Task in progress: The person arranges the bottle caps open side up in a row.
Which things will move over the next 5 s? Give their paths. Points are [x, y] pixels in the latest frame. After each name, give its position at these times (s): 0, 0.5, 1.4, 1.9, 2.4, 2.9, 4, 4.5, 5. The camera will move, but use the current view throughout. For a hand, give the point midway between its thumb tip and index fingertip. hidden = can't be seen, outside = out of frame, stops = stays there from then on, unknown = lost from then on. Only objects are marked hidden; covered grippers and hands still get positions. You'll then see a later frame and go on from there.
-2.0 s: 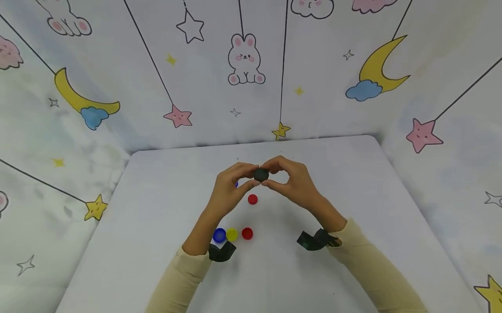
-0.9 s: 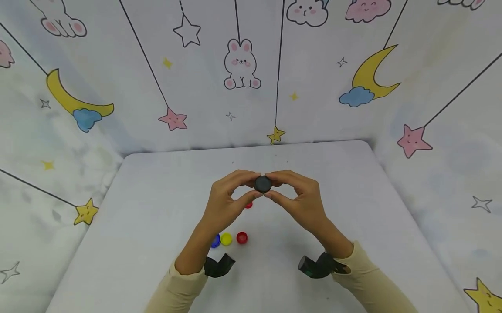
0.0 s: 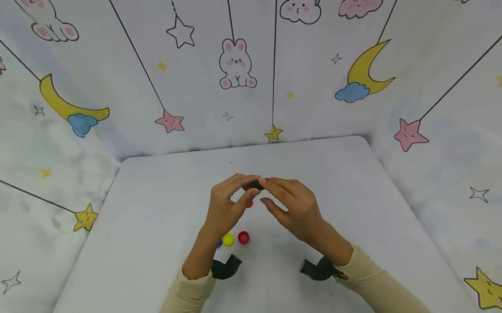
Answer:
black bottle cap: [255, 185] [262, 191] [268, 231] [264, 236] [262, 238] [257, 239] [252, 241] stops
left hand: [262, 186] [261, 191] [268, 234] [263, 238] [260, 241] [256, 241] [251, 243] [246, 208] [251, 203]
right hand: [264, 191] [266, 194] [269, 234] [264, 238] [263, 241] [258, 241] [253, 243] [260, 205] [254, 203]

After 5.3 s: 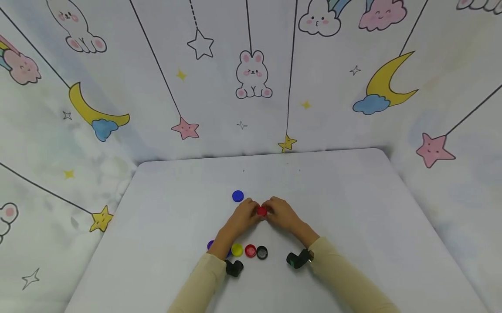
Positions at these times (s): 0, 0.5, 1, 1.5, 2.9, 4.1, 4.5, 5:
red bottle cap: [262, 211] [274, 195] [285, 195] [289, 203] [292, 211] [283, 261] [280, 257] [276, 256]
left hand: [263, 215] [275, 200] [286, 198] [290, 205] [291, 211] [283, 265] [281, 259] [275, 258]
right hand: [265, 213] [275, 198] [290, 198] [294, 205] [294, 212] [285, 264] [282, 259] [276, 259]

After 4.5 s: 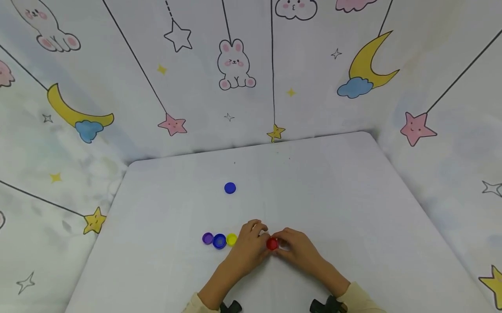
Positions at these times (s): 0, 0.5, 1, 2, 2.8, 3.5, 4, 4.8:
blue bottle cap: [230, 188] [230, 188] [230, 188] [230, 188] [228, 187] [233, 158] [251, 145] [249, 155]
left hand: [272, 246] [267, 246] [265, 245] [231, 190] [228, 191] [235, 161] [251, 147] [253, 143]
right hand: [274, 246] [268, 246] [266, 246] [244, 192] [231, 189] [238, 160] [258, 145] [256, 156]

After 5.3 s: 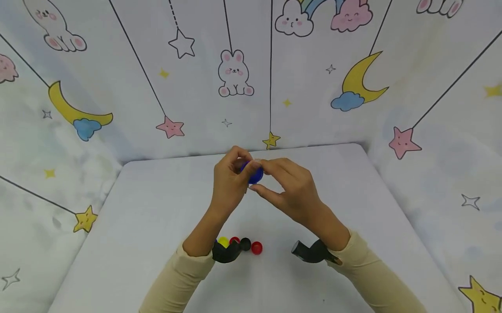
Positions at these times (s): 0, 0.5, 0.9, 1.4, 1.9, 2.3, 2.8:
blue bottle cap: [253, 172] [284, 214] [283, 246] [281, 248] [278, 248] [276, 249] [271, 248]
left hand: [258, 164] [286, 216] [286, 249] [282, 251] [278, 250] [277, 251] [273, 250]
right hand: [256, 178] [287, 219] [287, 250] [283, 251] [280, 251] [278, 251] [273, 250]

